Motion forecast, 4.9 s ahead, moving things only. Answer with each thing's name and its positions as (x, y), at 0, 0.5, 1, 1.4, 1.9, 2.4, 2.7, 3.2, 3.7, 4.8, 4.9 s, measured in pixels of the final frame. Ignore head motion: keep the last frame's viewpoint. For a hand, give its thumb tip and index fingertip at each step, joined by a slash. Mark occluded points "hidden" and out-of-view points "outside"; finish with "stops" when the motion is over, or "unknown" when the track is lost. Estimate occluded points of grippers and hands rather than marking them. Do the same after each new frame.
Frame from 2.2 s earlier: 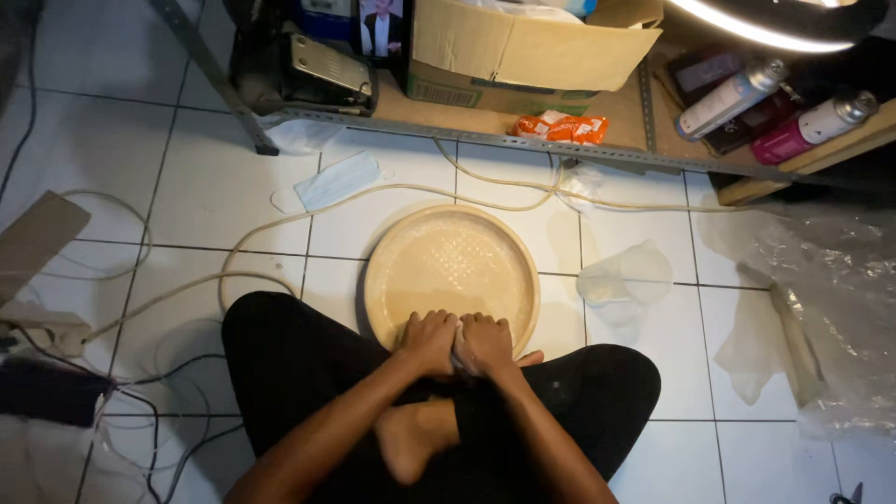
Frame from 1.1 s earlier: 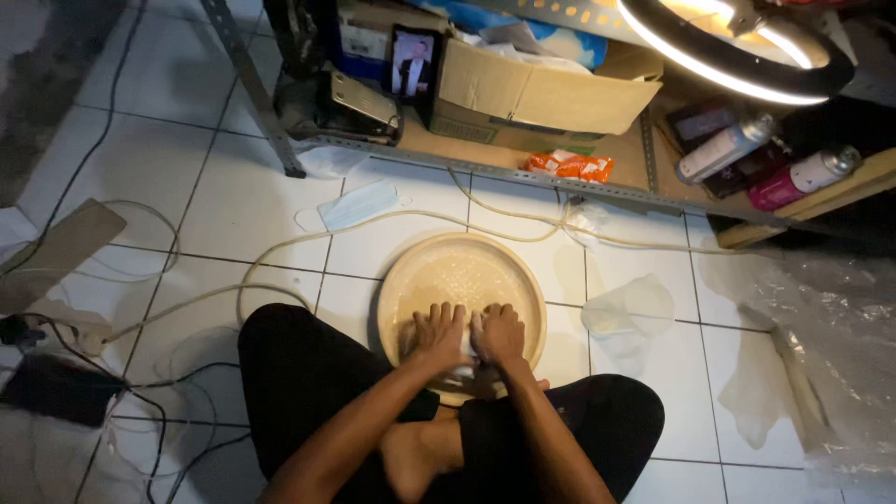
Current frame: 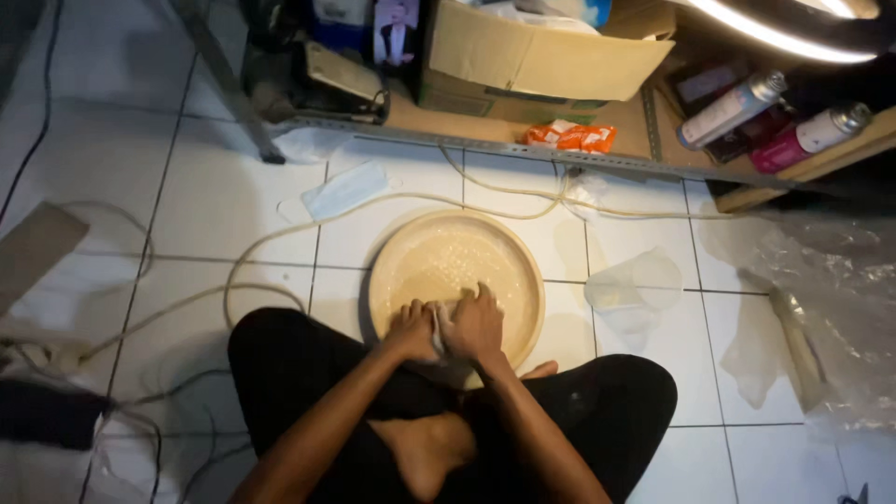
lump of white dough: (442, 336) (454, 332) (474, 317) (474, 342) (475, 342) (464, 340) (459, 357) (481, 358) (465, 347) (465, 331) (469, 338)
left hand: (438, 359)/(432, 310) (429, 341)/(430, 309) (502, 339)/(471, 315) (500, 304)/(481, 285) (498, 303)/(477, 284) (487, 297)/(478, 274) (479, 345)/(477, 310) (484, 385)/(480, 342) (486, 366)/(469, 305) (489, 341)/(473, 295) (489, 351)/(472, 300)
right hand: (438, 308)/(467, 292) (470, 278)/(474, 289) (485, 283)/(492, 275) (482, 286)/(485, 293) (480, 289)/(480, 286) (477, 290)/(474, 274) (471, 319)/(476, 310) (507, 300)/(492, 322) (474, 313)/(475, 302) (482, 278)/(485, 298) (480, 283)/(484, 287)

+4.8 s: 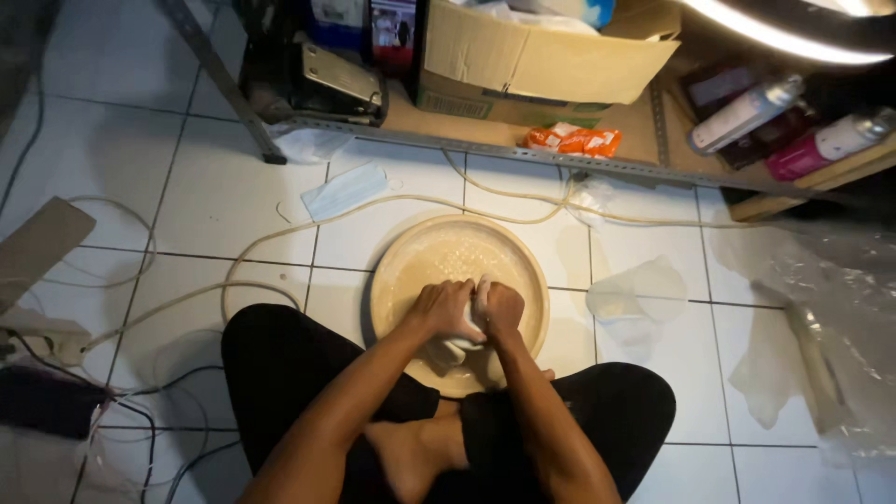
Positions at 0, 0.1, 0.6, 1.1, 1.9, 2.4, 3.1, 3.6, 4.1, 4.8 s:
lump of white dough: (462, 332) (465, 339) (458, 359) (462, 358) (458, 354) (468, 346) (443, 345) (447, 342) (445, 349) (452, 344)
left hand: (485, 343)/(471, 296) (485, 354)/(470, 301) (471, 349)/(461, 319) (478, 365)/(463, 315) (473, 363)/(455, 319) (461, 344)/(449, 309) (441, 320)/(434, 309) (441, 328)/(445, 301) (453, 308)/(446, 313) (464, 320)/(453, 336)
right hand: (481, 279)/(484, 300) (478, 284)/(483, 289) (468, 334)/(475, 320) (468, 305)/(477, 324) (481, 328)/(489, 308) (512, 325)/(511, 325) (442, 319)/(458, 298) (456, 273)/(463, 297) (459, 294)/(463, 301) (460, 337)/(468, 332)

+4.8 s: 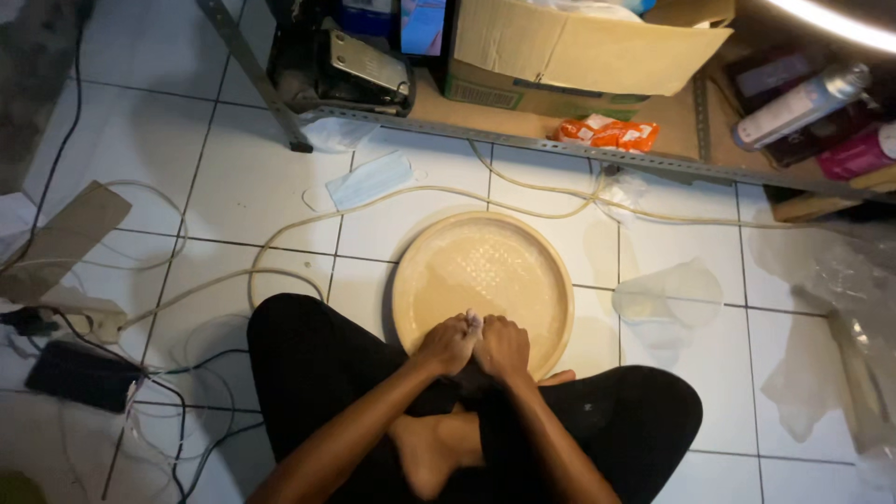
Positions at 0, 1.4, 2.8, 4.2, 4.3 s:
lump of white dough: (472, 343) (500, 368) (479, 311) (465, 343) (469, 337)
left hand: (484, 321)/(473, 335) (477, 371)/(493, 363) (504, 314)/(483, 277) (479, 358)/(474, 312) (481, 356)/(472, 313)
right hand: (479, 336)/(488, 332) (518, 270)/(492, 301) (499, 266)/(502, 282) (469, 315)/(483, 324) (474, 313)/(484, 321)

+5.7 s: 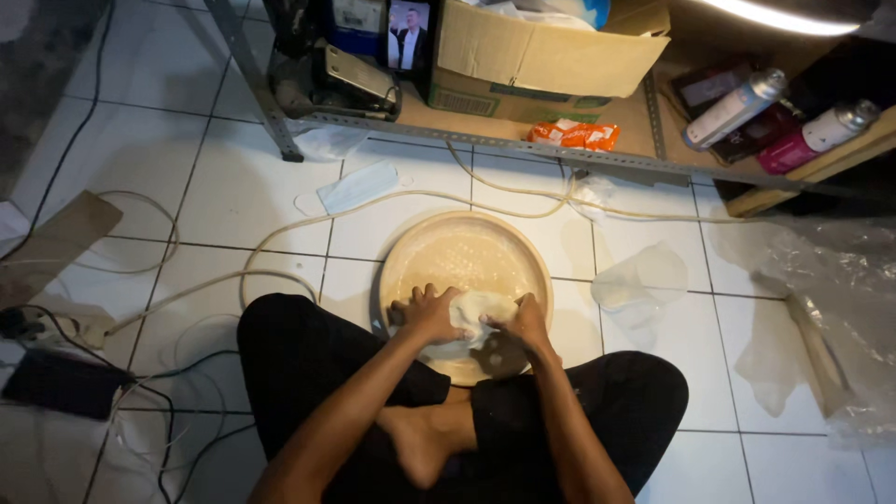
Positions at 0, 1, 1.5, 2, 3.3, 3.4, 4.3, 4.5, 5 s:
lump of white dough: (477, 316) (441, 322) (452, 321) (472, 325) (477, 328) (479, 335) (468, 330) (467, 320) (461, 301)
left hand: (469, 336)/(458, 296) (410, 325)/(417, 299) (434, 308)/(435, 312) (490, 288)/(467, 273) (491, 334)/(478, 292) (488, 351)/(475, 304) (490, 335)/(477, 289) (481, 321)/(469, 289) (493, 293)/(475, 268)
right hand: (497, 328)/(515, 305) (453, 286)/(462, 289) (464, 284)/(472, 284) (464, 279)/(473, 280) (503, 256)/(497, 275) (504, 257)/(496, 278) (461, 272)/(466, 282) (464, 264)/(464, 288) (470, 228)/(480, 265)

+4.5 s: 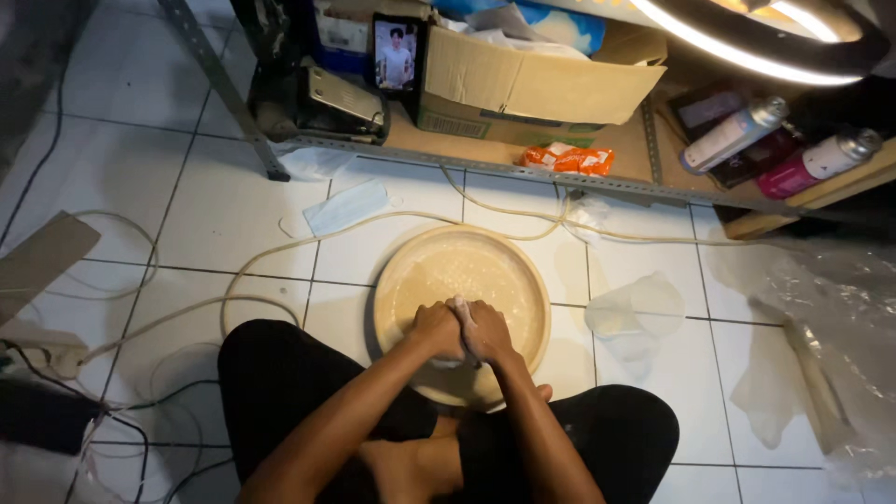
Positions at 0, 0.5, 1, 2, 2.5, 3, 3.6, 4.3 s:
lump of white dough: (454, 353) (448, 331) (451, 359) (456, 382) (449, 368) (452, 371) (465, 366) (448, 347)
left hand: (469, 353)/(457, 318) (481, 325)/(464, 295) (473, 351)/(461, 313) (451, 386)/(453, 352) (474, 370)/(451, 332) (473, 382)/(454, 337) (461, 345)/(462, 346) (454, 367)/(455, 321)
right hand: (450, 298)/(451, 320) (458, 257)/(469, 293) (466, 301)/(463, 302) (457, 360)/(465, 355) (454, 327)/(468, 340) (462, 326)/(476, 313) (478, 322)/(482, 340) (461, 315)/(464, 337)

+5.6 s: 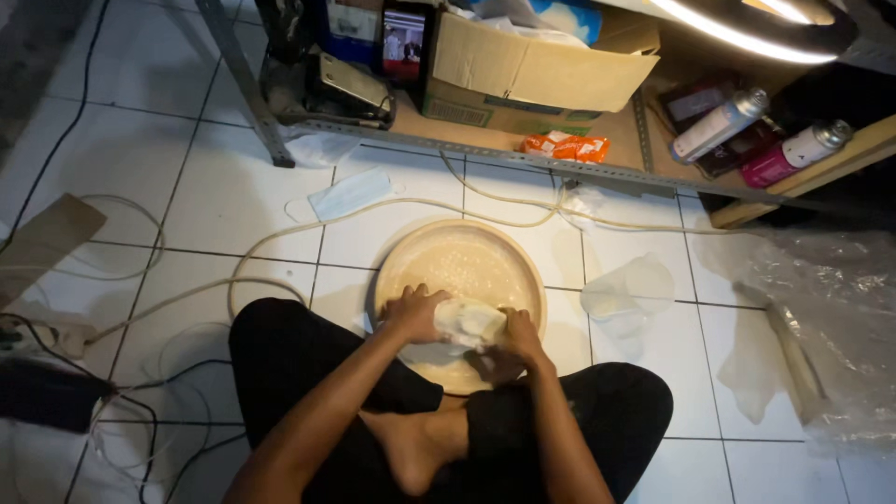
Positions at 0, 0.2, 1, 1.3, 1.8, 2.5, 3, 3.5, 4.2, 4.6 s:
lump of white dough: (468, 322) (463, 324) (436, 327) (441, 321) (454, 323) (467, 342) (453, 325) (452, 349) (484, 363) (477, 327)
left hand: (452, 344)/(450, 297) (450, 339)/(440, 299) (414, 324)/(424, 295) (424, 331)/(421, 300) (449, 296)/(437, 300) (491, 287)/(466, 283) (463, 272)/(457, 277) (460, 318)/(461, 316) (484, 375)/(484, 340) (463, 328)/(482, 293)
right hand: (493, 343)/(499, 307) (502, 327)/(507, 328) (437, 296)/(452, 300) (455, 265)/(457, 297) (488, 269)/(473, 285) (505, 263)/(463, 287) (471, 265)/(465, 287) (461, 312)/(468, 326) (491, 290)/(496, 339) (489, 279)/(478, 296)

